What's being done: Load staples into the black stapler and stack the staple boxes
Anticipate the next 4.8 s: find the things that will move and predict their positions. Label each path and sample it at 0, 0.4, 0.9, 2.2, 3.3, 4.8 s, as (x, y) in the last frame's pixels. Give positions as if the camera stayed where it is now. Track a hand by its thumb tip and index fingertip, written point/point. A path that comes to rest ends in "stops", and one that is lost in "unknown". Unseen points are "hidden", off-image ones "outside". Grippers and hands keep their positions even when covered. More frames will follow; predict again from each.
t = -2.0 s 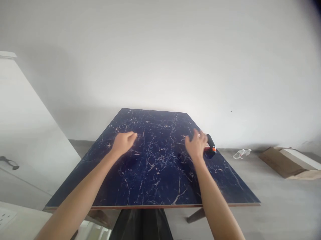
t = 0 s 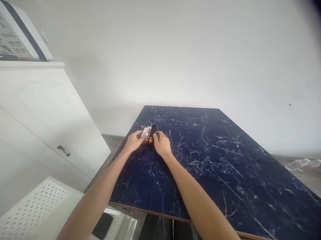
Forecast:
black stapler: (152, 134) (154, 137) (156, 140) (156, 140) (159, 136) (163, 137)
red and white staple box: (146, 133) (149, 133) (158, 134) (157, 138) (148, 154) (154, 137)
left hand: (146, 135)/(145, 133) (147, 134)/(146, 129) (150, 136)/(151, 131) (153, 137)/(154, 134) (148, 139)/(151, 138) (152, 138)/(152, 133)
right hand: (155, 134)/(155, 133) (153, 138)/(155, 127) (161, 135)/(163, 130) (166, 140)/(166, 139) (174, 140)/(172, 134) (169, 142)/(168, 137)

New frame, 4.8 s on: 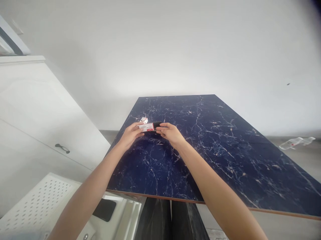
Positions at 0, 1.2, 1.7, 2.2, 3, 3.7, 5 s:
red and white staple box: (146, 127) (151, 134) (148, 129) (150, 129) (151, 127) (150, 129) (153, 135)
right hand: (162, 131)/(160, 126) (161, 130)/(161, 126) (163, 122)/(162, 122) (160, 124)/(162, 124) (158, 125)/(158, 125) (155, 130)/(154, 129) (163, 133)/(164, 126)

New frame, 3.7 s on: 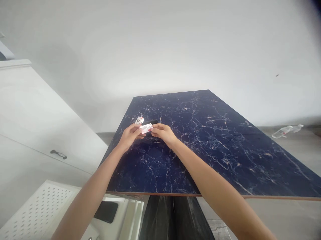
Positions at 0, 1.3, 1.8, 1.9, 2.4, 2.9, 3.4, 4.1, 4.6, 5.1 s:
black stapler: (150, 123) (148, 125) (149, 125) (148, 125) (147, 125) (150, 125) (149, 124) (159, 131) (162, 133) (164, 135)
red and white staple box: (146, 128) (150, 134) (150, 134) (150, 134) (150, 134) (150, 134) (150, 134) (155, 140) (160, 143) (161, 145)
red and white staple box: hidden hidden (135, 126) (136, 124) (139, 137) (145, 140) (148, 147) (150, 148) (158, 152) (167, 155)
small white printed box: (139, 121) (139, 121) (139, 121) (139, 121) (139, 121) (139, 121) (145, 119) (157, 125) (160, 126) (160, 127)
left hand: (143, 128)/(143, 127) (138, 131)/(142, 124) (136, 129)/(137, 121) (136, 130)/(134, 122) (136, 130)/(139, 126) (148, 144)/(146, 138) (146, 126)/(146, 121) (157, 135)/(157, 127) (160, 135)/(160, 128) (153, 132)/(156, 132)
right hand: (151, 129)/(150, 128) (160, 131)/(160, 124) (159, 130)/(159, 124) (159, 129)/(159, 124) (160, 129)/(160, 124) (160, 129)/(158, 128) (160, 129)/(158, 125) (156, 155)/(155, 151) (162, 157)/(162, 157) (173, 141)/(176, 137)

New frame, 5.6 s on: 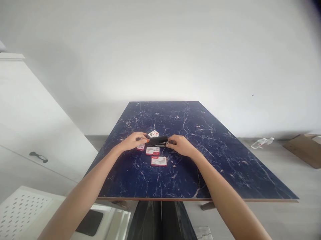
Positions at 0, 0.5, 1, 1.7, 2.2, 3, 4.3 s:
red and white staple box: (159, 161) (159, 161) (162, 145) (161, 142) (159, 139) (159, 140) (162, 147)
left hand: (147, 140)/(148, 141) (146, 134)/(147, 135) (156, 144)/(162, 139) (154, 142)/(158, 138) (153, 139)/(155, 136) (153, 139)/(157, 136) (152, 141)/(161, 138)
right hand: (168, 144)/(168, 144) (163, 170)/(163, 160) (164, 150)/(163, 142) (167, 143)/(164, 139) (169, 139)/(166, 134) (167, 141)/(166, 136) (168, 152)/(164, 146)

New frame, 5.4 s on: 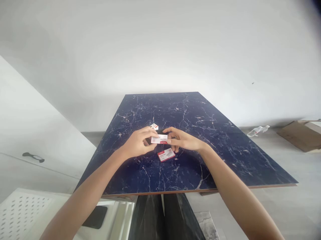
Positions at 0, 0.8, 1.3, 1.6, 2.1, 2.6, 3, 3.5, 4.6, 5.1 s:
black stapler: (169, 137) (169, 137) (169, 137) (169, 137) (169, 137) (169, 137) (169, 137) hidden (162, 133) (161, 133)
red and white staple box: (160, 139) (157, 134) (153, 133) (150, 136) (153, 139) (154, 129) (158, 133) (159, 135) (157, 150) (157, 145)
strip of metal staples: hidden hidden hidden (160, 141) (169, 134) (177, 127) hidden hidden (175, 129) (172, 130)
left hand: (156, 146)/(160, 138) (155, 135)/(153, 132) (150, 130)/(147, 129) (147, 131)/(148, 130) (152, 138)/(155, 135) (149, 127)/(150, 124) (151, 130)/(155, 126) (153, 133)/(158, 129) (155, 141)/(159, 140) (157, 147)/(160, 142)
right hand: (168, 143)/(163, 136) (167, 135)/(163, 132) (170, 135)/(166, 133) (161, 141)/(158, 139) (162, 141)/(160, 144) (177, 127)/(177, 125) (169, 129)/(173, 129) (168, 136)/(169, 135) (175, 128)/(174, 127) (174, 130)/(172, 128)

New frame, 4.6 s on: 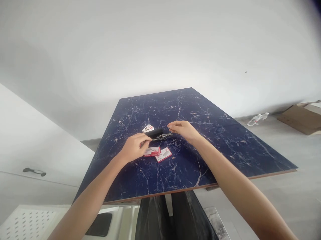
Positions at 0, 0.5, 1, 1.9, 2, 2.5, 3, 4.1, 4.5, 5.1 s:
red and white staple box: (152, 151) (151, 147) (152, 149) (152, 149) (152, 149) (152, 149) (152, 149) (152, 149) (151, 159) (149, 157)
red and white staple box: (164, 155) (164, 155) (164, 155) (164, 155) (164, 155) (164, 155) (164, 155) (161, 159) (167, 157) (155, 163)
red and white staple box: (139, 141) (139, 141) (139, 141) (139, 141) (139, 141) (139, 141) (139, 141) (139, 147) (140, 154) (143, 161)
strip of metal staples: (169, 129) (166, 130) (166, 131) (164, 135) (164, 135) (167, 135) hidden hidden hidden hidden
left hand: (149, 143)/(154, 141) (153, 148)/(155, 144) (146, 139)/(150, 138) (146, 139)/(149, 139) (147, 139)/(149, 139) (145, 141)/(146, 133) (145, 140)/(146, 130) (143, 153)/(149, 140) (147, 161)/(153, 149) (147, 172)/(154, 158)
right hand: (169, 127)/(168, 126) (167, 130)/(166, 128) (168, 133)/(166, 133) (169, 135)/(166, 136) (169, 135)/(166, 136) (177, 135)/(174, 135) (167, 142)/(161, 123) (160, 161)/(165, 160) (165, 160)/(170, 157) (158, 167)/(159, 159)

